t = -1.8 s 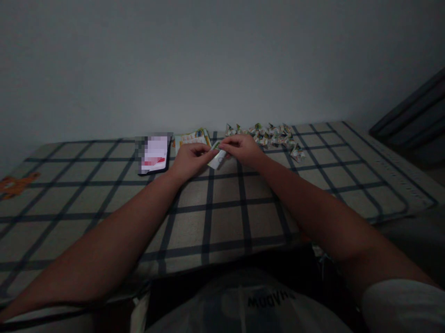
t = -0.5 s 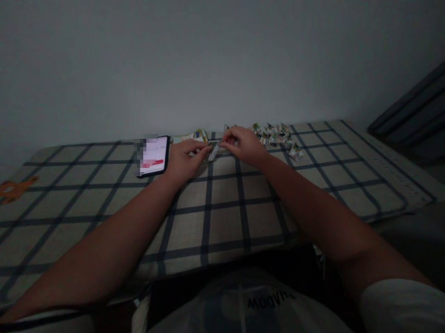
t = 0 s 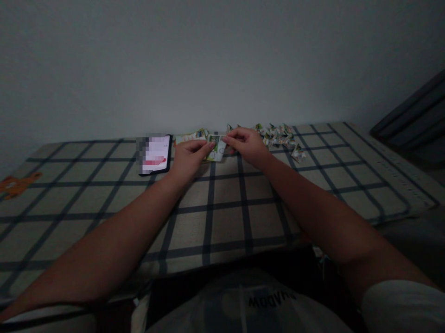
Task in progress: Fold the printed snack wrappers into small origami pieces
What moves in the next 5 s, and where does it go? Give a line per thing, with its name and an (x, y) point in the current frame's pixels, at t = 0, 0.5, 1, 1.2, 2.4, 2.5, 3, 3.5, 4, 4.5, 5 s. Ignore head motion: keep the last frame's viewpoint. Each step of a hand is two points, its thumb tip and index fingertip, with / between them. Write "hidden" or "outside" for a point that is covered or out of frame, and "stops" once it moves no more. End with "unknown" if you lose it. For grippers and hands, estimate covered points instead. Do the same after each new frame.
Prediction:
green and white printed wrapper: (216, 148) (215, 146) (216, 148) (216, 148) (218, 152) (218, 152) (217, 154) (217, 160) (220, 160) stops
right hand: (220, 139)/(225, 142) (220, 139)/(226, 140) (222, 139)/(229, 140) (222, 138)/(228, 141) (221, 143)/(226, 145) (221, 143)/(226, 144) (220, 144)/(225, 146) stops

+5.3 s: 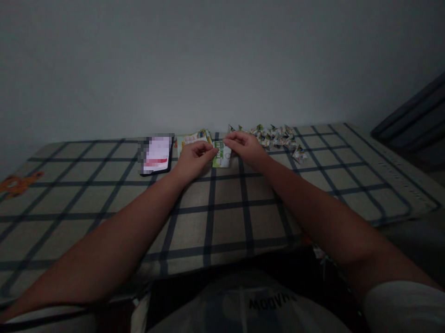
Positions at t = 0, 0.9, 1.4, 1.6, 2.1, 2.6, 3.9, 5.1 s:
green and white printed wrapper: (222, 154) (221, 146) (219, 143) (220, 143) (217, 137) (218, 150) (220, 159) (222, 150)
left hand: (220, 150)/(213, 155) (218, 147)/(215, 155) (215, 145)/(215, 154) (216, 144)/(215, 155) (217, 146)/(212, 152) (220, 147)/(216, 145) (220, 150)/(216, 156) (219, 147)/(219, 149)
right hand: (221, 142)/(224, 144) (222, 140)/(228, 144) (223, 141)/(228, 145) (224, 141)/(229, 144) (222, 139)/(224, 139) (222, 147)/(223, 149) (221, 152)/(223, 154) (227, 142)/(226, 140)

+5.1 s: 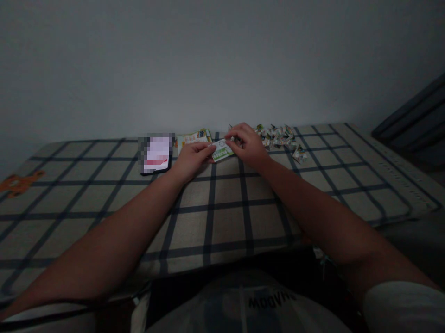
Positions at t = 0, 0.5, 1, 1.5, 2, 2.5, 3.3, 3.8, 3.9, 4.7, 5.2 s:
left hand: (219, 146)/(219, 149) (220, 149)/(220, 144) (218, 146)/(218, 143) (220, 148)/(221, 143) (219, 145)/(221, 144) (220, 146)/(219, 145) (221, 149)/(217, 153) (219, 151)/(216, 156) (220, 152)/(216, 156) (219, 155)/(217, 160) (215, 144)/(211, 157)
right hand: (227, 141)/(226, 139) (215, 162)/(220, 154) (222, 151)/(223, 150) (226, 144)/(228, 147) (226, 144)/(228, 147) (223, 147)/(224, 149) (223, 147)/(223, 150) (222, 151)/(222, 153) (221, 151)/(221, 154) (222, 149)/(226, 152) (217, 149)/(223, 147)

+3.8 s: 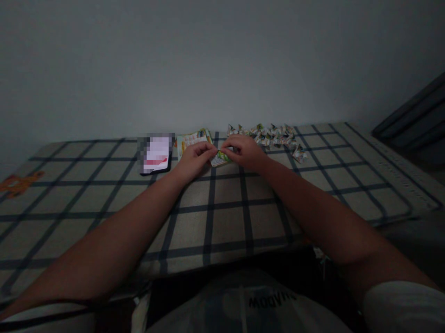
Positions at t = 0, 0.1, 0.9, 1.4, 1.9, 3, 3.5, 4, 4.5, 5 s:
green and white printed wrapper: (221, 157) (222, 157) (224, 155) (221, 144) (221, 143) (222, 145) (222, 146) (220, 141) (220, 138) (218, 135)
left hand: (219, 151)/(216, 155) (219, 152)/(216, 155) (219, 155)/(217, 160) (215, 144)/(211, 157) (215, 148)/(215, 156) (216, 148)/(213, 151) (218, 145)/(215, 150) (213, 142)/(213, 146) stops
right hand: (222, 151)/(222, 153) (221, 151)/(221, 153) (221, 148)/(226, 152) (216, 149)/(223, 147) (218, 148)/(222, 147) (220, 146)/(233, 150) (223, 137)/(231, 145) (218, 146)/(224, 151) (217, 147)/(224, 149) (216, 150)/(222, 154)

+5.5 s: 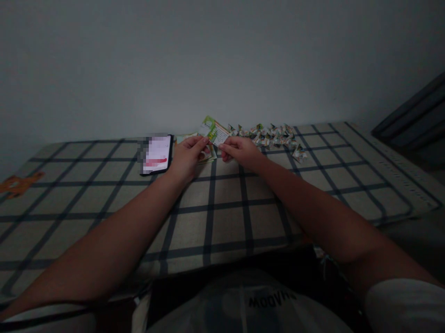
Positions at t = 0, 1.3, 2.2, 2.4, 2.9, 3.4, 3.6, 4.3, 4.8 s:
green and white printed wrapper: (213, 132) (214, 149) stops
left hand: (211, 137)/(209, 144) (214, 141)/(213, 142) (217, 144)/(215, 146) (218, 147)/(216, 149) (218, 146)/(217, 146) (218, 146)/(218, 145) (217, 146)/(217, 145) (219, 148)/(216, 149) (217, 144)/(214, 146)
right hand: (216, 147)/(222, 153) (223, 151)/(216, 147) (221, 147)/(221, 149) (222, 146)/(224, 147) (222, 143)/(222, 139) (222, 142)/(224, 147) (222, 141)/(224, 147) (222, 146)/(225, 152) (220, 140)/(222, 145)

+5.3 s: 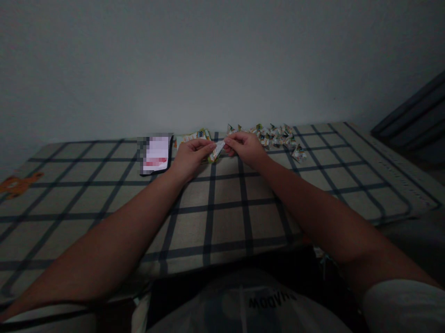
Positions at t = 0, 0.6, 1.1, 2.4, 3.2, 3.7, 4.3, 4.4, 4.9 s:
green and white printed wrapper: (217, 150) (218, 151) (219, 150) (215, 147) (218, 160) stops
left hand: (218, 146)/(214, 146) (219, 147)/(214, 148) (218, 147)/(214, 147) (213, 144)/(207, 146) (220, 150)/(216, 152) (222, 150)/(216, 155) (222, 149)/(215, 156) (221, 150)/(213, 155) (215, 147)/(209, 156)
right hand: (221, 139)/(224, 146) (220, 144)/(225, 151) (219, 148)/(224, 155) (218, 151)/(222, 157) (220, 156)/(227, 162) (220, 154)/(226, 159) (220, 155)/(224, 159) stops

